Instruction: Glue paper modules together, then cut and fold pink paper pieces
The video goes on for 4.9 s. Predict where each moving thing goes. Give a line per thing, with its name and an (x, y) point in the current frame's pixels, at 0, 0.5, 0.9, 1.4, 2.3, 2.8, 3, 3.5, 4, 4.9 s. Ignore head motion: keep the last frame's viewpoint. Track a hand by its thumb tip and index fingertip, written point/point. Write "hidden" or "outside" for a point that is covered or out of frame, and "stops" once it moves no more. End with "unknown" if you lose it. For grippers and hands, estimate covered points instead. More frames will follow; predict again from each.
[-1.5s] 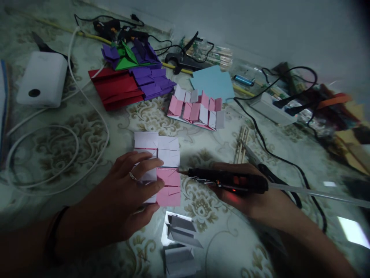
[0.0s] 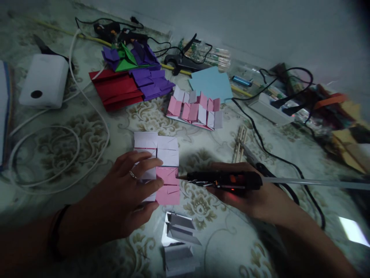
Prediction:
black hot glue gun: (229, 180) (229, 182) (230, 185) (225, 186) (214, 188) (211, 189) (210, 190) (209, 187) (209, 186) (207, 183)
left hand: (152, 197)/(161, 188) (152, 197)/(161, 188) (152, 198)/(162, 188) (153, 198)/(155, 192) (153, 197)/(152, 193) stops
right hand: (209, 187)/(215, 192) (212, 187)/(212, 193) (213, 191)/(218, 199) (211, 193)/(216, 200) (199, 192)/(203, 198) (197, 195)/(202, 201) (196, 194)/(201, 200) (197, 192)/(198, 197) (192, 189)/(193, 193) (192, 188)/(192, 190)

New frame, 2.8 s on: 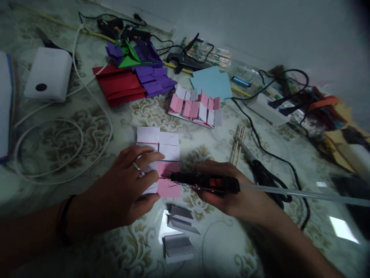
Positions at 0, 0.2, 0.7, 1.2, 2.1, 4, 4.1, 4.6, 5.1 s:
black hot glue gun: (210, 182) (209, 183) (209, 181) (209, 179) (207, 178) (215, 175) (216, 175) (216, 177) (218, 180)
right hand: (196, 189)/(202, 193) (196, 187)/(201, 193) (196, 186)/(198, 190) (192, 182)/(194, 186) (192, 182)/(192, 184) (195, 180)/(195, 170) (197, 181)/(197, 169) (196, 179)/(199, 181) (197, 183)/(200, 186)

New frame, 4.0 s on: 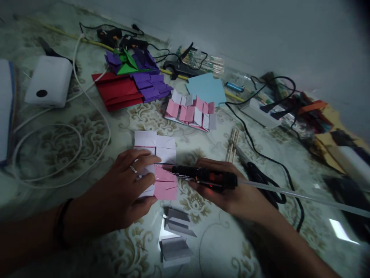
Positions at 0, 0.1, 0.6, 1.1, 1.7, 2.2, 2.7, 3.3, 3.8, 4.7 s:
black hot glue gun: (209, 177) (210, 177) (210, 179) (211, 182) (215, 179) (211, 179) (217, 177) (260, 174) (261, 180) (261, 180)
folded white paper module: (178, 222) (178, 222) (178, 222) (178, 222) (178, 222) (178, 222) (178, 222) (178, 222) (178, 222) (167, 166)
left hand: (150, 192)/(152, 188) (151, 193)/(151, 189) (152, 192)/(151, 188) (151, 192)/(151, 189) (151, 192)/(152, 188) (152, 192)/(152, 188) (152, 193)/(152, 187) (150, 192)/(153, 187) (150, 191)/(152, 187) (149, 184)/(153, 190)
right hand: (191, 183)/(191, 172) (193, 184)/(192, 171) (192, 181)/(195, 183) (193, 186)/(195, 188) (197, 182)/(199, 188) (191, 183)/(197, 186) (194, 182)/(200, 181) (258, 182)/(257, 181) (233, 217)/(226, 205) (178, 171)/(173, 172)

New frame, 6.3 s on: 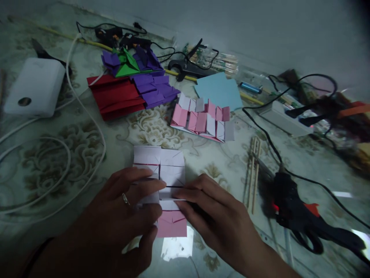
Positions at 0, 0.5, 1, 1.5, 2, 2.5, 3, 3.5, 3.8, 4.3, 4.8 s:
left hand: (148, 216)/(162, 221) (149, 216)/(170, 203) (148, 214)/(169, 201) (154, 207)/(172, 202) (158, 193)/(167, 201) (161, 191)/(164, 202) (162, 190)/(163, 201) (164, 190)/(164, 201) (163, 190)/(162, 200) (163, 192)/(165, 199) (163, 195)/(165, 196)
right hand: (182, 199)/(174, 199) (179, 200)/(171, 197) (182, 200)/(178, 196) (180, 199)/(181, 198) (180, 199)/(184, 188) (184, 196)/(184, 201) (183, 195)/(185, 202) (183, 195)/(186, 202) (183, 194)/(184, 199) (183, 194)/(184, 197) (174, 200)/(172, 194)

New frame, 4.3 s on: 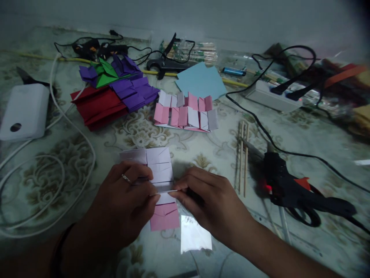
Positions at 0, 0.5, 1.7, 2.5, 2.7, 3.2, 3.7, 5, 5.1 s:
black hot glue gun: (288, 188) (288, 188) (288, 188) outside (358, 181) (297, 202) (268, 182) (262, 178) (262, 178)
folded white paper module: (162, 188) (162, 190) (161, 198) stops
left hand: (152, 190)/(155, 196) (153, 193)/(155, 194) (150, 188)/(153, 193) (157, 199)/(152, 212) (157, 201)/(152, 214) (158, 206)/(160, 209) (155, 201)/(166, 191) stops
right hand: (171, 188)/(173, 192) (163, 196)/(162, 191) (307, 198)/(282, 183) (323, 192)/(332, 175) unknown

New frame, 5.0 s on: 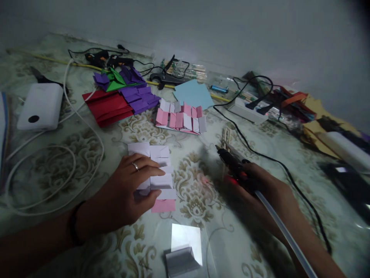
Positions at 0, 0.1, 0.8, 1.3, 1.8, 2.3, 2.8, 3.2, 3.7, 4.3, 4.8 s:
black hot glue gun: (240, 170) (240, 170) (238, 170) (236, 168) (228, 174) stops
left hand: (157, 186)/(165, 177) (157, 186)/(164, 177) (157, 186)/(164, 178) (156, 180)/(160, 185) (158, 178)/(158, 186) (158, 177)/(159, 186) (157, 177)/(160, 184) (158, 176)/(158, 185) (159, 176)/(161, 184) (160, 176)/(159, 183) (159, 175)/(159, 181)
right hand: (227, 179)/(230, 177) (227, 178)/(230, 177) (229, 179)/(233, 178) (230, 180)/(230, 173) (180, 221)/(163, 202) (170, 212)/(155, 194) (170, 213)/(155, 194) (168, 211)/(155, 193) stops

